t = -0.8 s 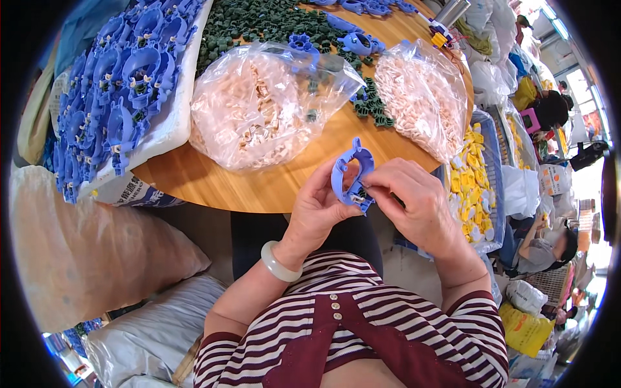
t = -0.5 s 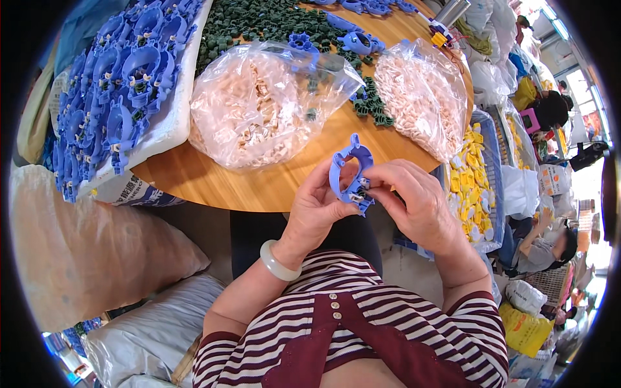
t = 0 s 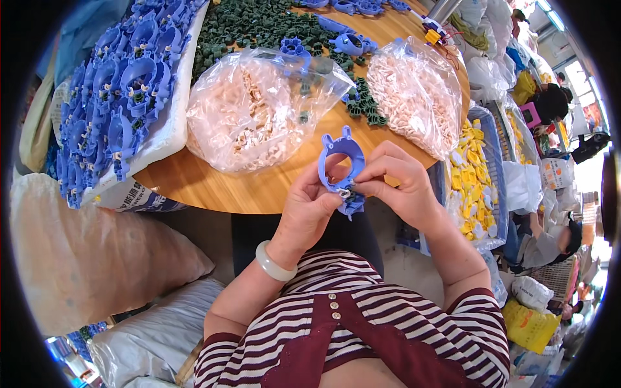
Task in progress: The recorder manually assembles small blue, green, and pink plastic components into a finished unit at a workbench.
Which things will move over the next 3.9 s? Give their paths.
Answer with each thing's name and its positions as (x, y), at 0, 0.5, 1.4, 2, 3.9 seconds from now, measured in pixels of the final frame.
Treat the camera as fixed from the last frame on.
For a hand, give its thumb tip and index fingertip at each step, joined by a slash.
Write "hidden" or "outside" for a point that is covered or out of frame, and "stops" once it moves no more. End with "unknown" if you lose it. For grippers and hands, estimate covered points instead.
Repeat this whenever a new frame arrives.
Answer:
left hand: (342, 197)/(338, 151) (331, 181)/(347, 153) (358, 233)/(361, 202) (337, 195)/(339, 169) (331, 177)/(334, 160)
right hand: (363, 187)/(361, 180) (355, 186)/(370, 127) (374, 151)/(363, 153) (372, 171)/(368, 178) (370, 171)/(366, 168)

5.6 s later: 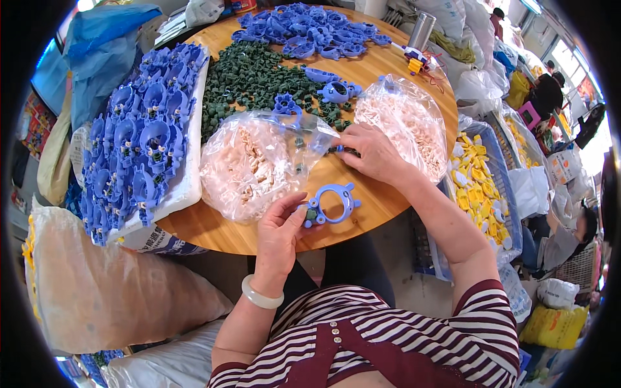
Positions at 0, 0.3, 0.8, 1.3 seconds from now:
right hand: (343, 158)/(337, 145) (322, 157)/(325, 146) (360, 193)/(360, 183) (353, 196)/(343, 183)

